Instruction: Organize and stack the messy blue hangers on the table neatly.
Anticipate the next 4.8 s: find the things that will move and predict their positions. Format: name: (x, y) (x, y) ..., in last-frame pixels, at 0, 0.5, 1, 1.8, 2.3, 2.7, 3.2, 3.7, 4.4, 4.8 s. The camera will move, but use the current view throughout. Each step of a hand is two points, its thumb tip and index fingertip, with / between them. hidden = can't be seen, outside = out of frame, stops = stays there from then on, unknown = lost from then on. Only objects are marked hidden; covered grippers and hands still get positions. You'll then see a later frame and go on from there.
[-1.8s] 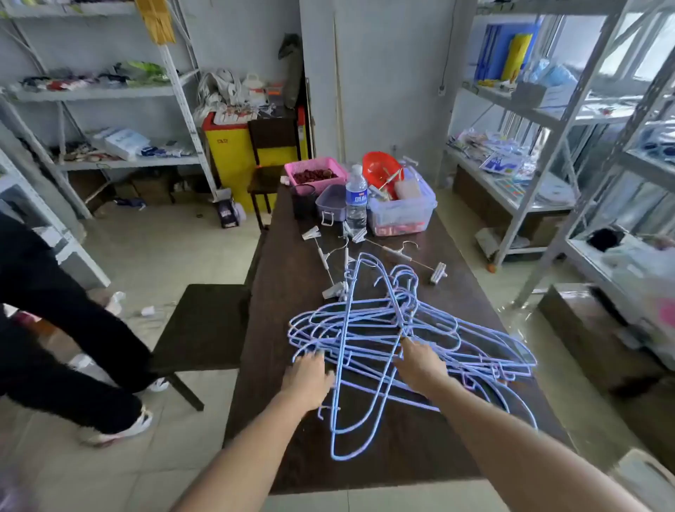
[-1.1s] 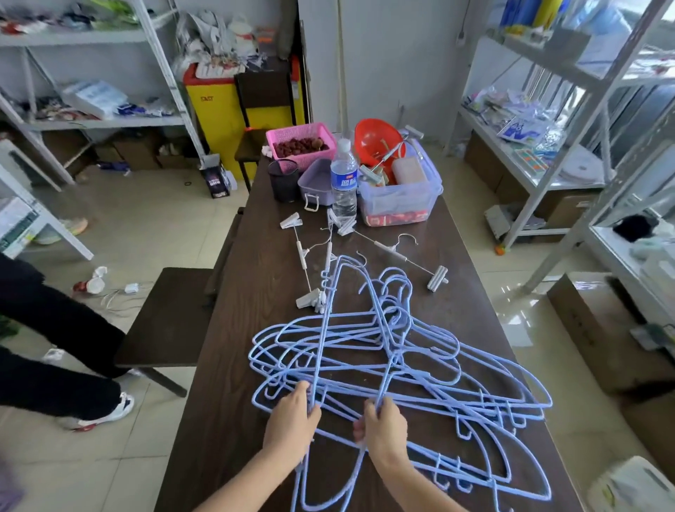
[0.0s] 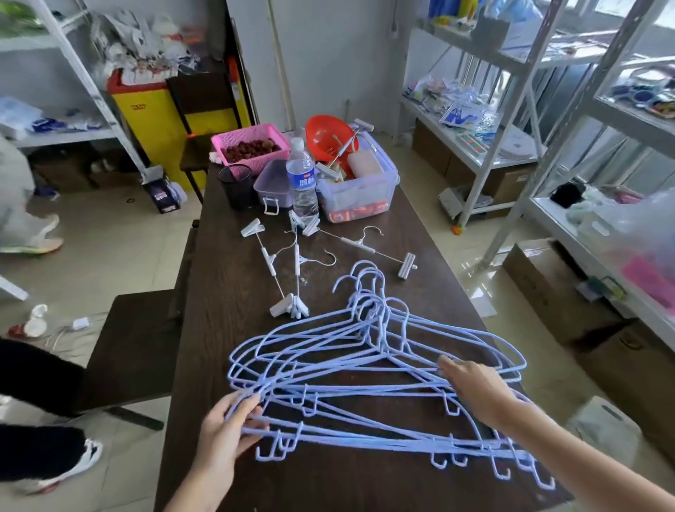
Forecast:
bunch of blue plastic hangers: (380, 385) (379, 397) (379, 402) (291, 477) (276, 440) (272, 481) (267, 475) (271, 472) (283, 459) (288, 461)
left hand: (256, 395)/(258, 395) (276, 406)/(274, 388) (280, 413)/(281, 410) (179, 454)/(143, 489) (269, 428)/(273, 410) (259, 456)/(259, 441) (260, 466)/(260, 442) (222, 462)/(222, 481) (242, 424)/(239, 443) (251, 432)/(254, 452)
right hand: (449, 372)/(444, 371) (438, 374)/(433, 368) (427, 386)/(424, 373) (374, 497)/(372, 495) (281, 437)/(288, 413) (287, 447)/(298, 437) (281, 488)/(290, 486) (288, 452)/(291, 425) (323, 466)/(309, 412) (274, 483)/(313, 481)

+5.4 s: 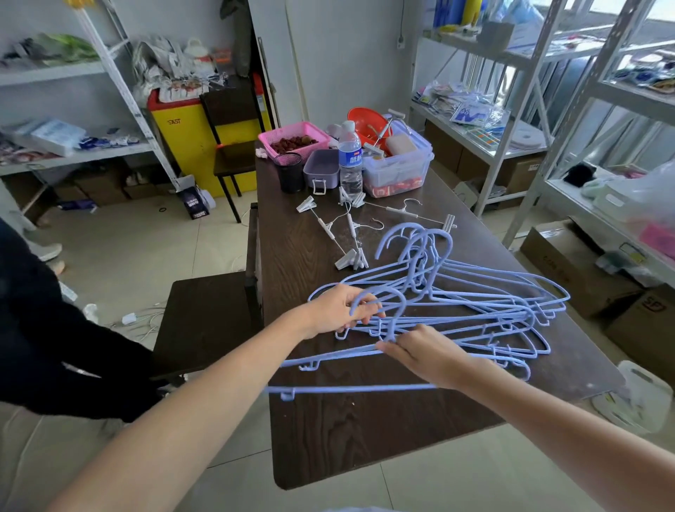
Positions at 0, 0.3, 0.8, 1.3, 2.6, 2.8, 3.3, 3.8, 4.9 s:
bunch of blue plastic hangers: (406, 327) (408, 326) (397, 334) (396, 328) (447, 292) (450, 283) (438, 288) (431, 303) (439, 314)
left hand: (379, 304)/(381, 316) (383, 305)/(389, 318) (360, 314)/(352, 337) (367, 342)/(352, 333) (387, 286)/(381, 278) (383, 274)/(380, 264) (364, 272)/(364, 268) (358, 289)/(358, 275) (375, 291)/(373, 279)
right hand: (374, 343)/(409, 359) (375, 342)/(408, 359) (401, 319)/(412, 328) (418, 323)/(424, 313) (488, 266)/(488, 263) (489, 261)/(498, 257) (473, 264)/(480, 263) (462, 286)/(455, 267) (469, 306)/(477, 298)

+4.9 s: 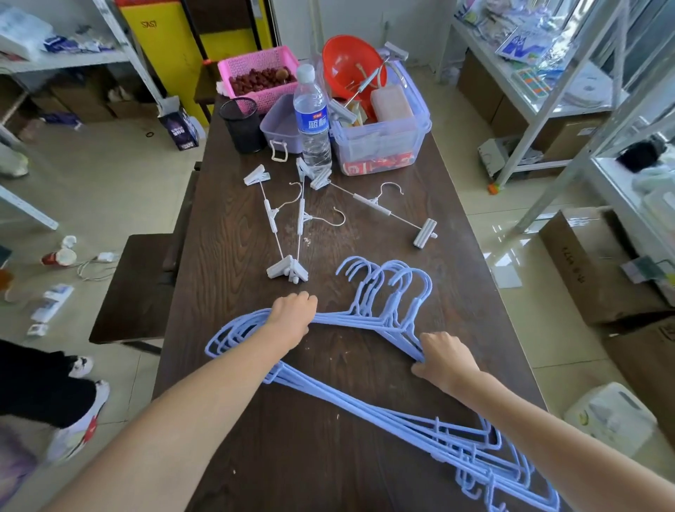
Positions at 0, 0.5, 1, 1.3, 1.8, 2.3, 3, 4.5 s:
bunch of blue plastic hangers: (374, 364) (364, 378) (310, 331) (278, 364) (286, 380) (286, 384) (276, 382) (280, 401)
left hand: (305, 319)/(307, 300) (290, 336)/(288, 324) (195, 348)/(219, 307) (198, 398)/(200, 359) (253, 393)/(245, 343) (234, 407)/(214, 342) (177, 383)/(191, 364) (226, 422)/(210, 356)
right hand: (414, 361)/(426, 354) (393, 365)/(403, 368) (368, 315)/(363, 297) (328, 357)/(325, 334) (299, 379)/(294, 344) (341, 394)/(343, 318) (349, 367)/(348, 363) (285, 421)/(314, 360)

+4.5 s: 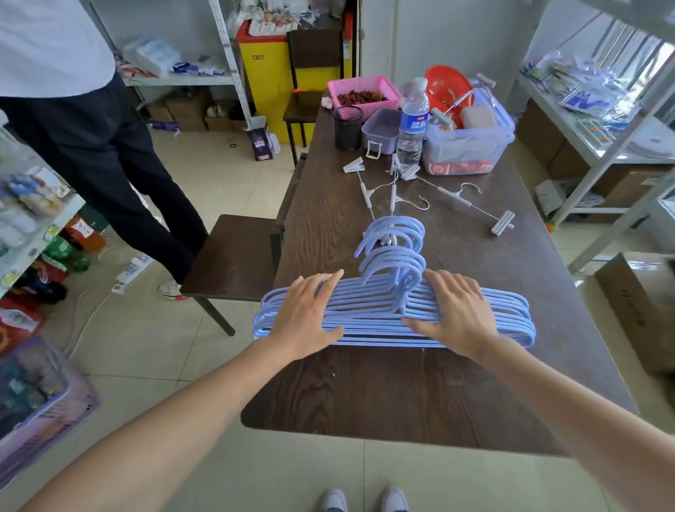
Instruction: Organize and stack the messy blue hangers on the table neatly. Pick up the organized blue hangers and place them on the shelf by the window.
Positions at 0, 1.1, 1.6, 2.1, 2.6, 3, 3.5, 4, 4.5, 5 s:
bunch of blue plastic hangers: (392, 308) (410, 270) (472, 353) outside hidden hidden outside outside outside outside
left hand: (343, 323)/(338, 268) (358, 248)/(344, 243) (436, 287)/(408, 292) outside outside unknown
right hand: (401, 318)/(423, 282) (449, 253)/(477, 262) (549, 354)/(577, 401) unknown

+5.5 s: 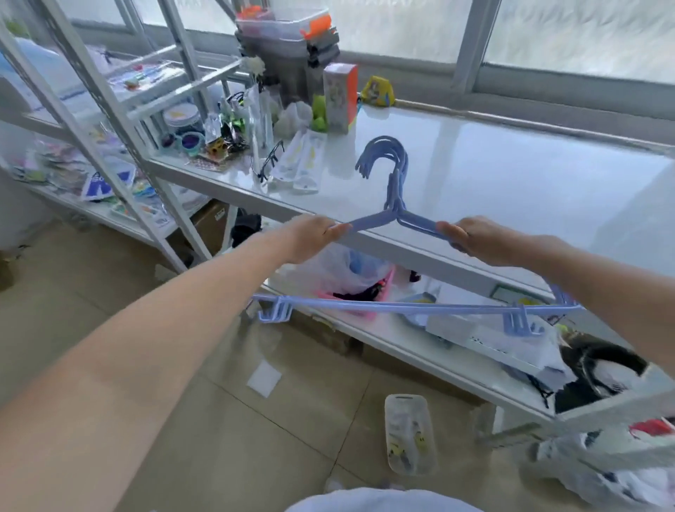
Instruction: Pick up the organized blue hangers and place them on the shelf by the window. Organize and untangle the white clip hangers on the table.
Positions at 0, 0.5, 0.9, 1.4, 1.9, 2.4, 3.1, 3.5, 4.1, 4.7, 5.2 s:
bunch of blue plastic hangers: (397, 257) (547, 209) (590, 181) (631, 202) (627, 212) (618, 217) (616, 207) (607, 206) (601, 196) stops
left hand: (350, 221)/(321, 243) (506, 189)/(470, 197) (568, 164)/(527, 158) (592, 183)/(578, 161) (601, 169)/(599, 168) (600, 170)/(647, 163) (581, 165)/(560, 167) (566, 176)/(547, 173) (558, 139)/(542, 126) (405, 151)/(388, 102) outside
right hand: (428, 221)/(465, 249) (594, 201)/(625, 250) (643, 196)/(666, 236) (646, 235)/(652, 254) (652, 249)/(655, 253) (629, 230)/(647, 269) (627, 217)/(650, 210) (642, 212)/(662, 208) (674, 200)/outside (571, 217)/(630, 165) unknown

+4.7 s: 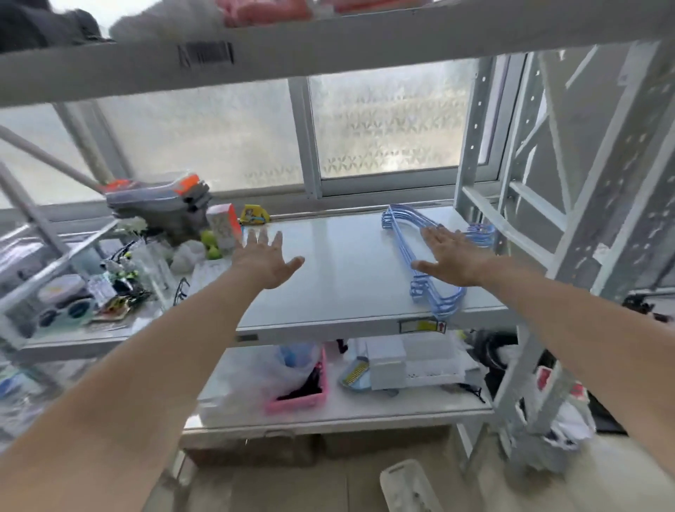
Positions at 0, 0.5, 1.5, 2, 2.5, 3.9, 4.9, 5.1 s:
left hand: (300, 256)/(275, 229) (573, 306)/(560, 237) unknown
right hand: (411, 262)/(423, 226) outside unknown

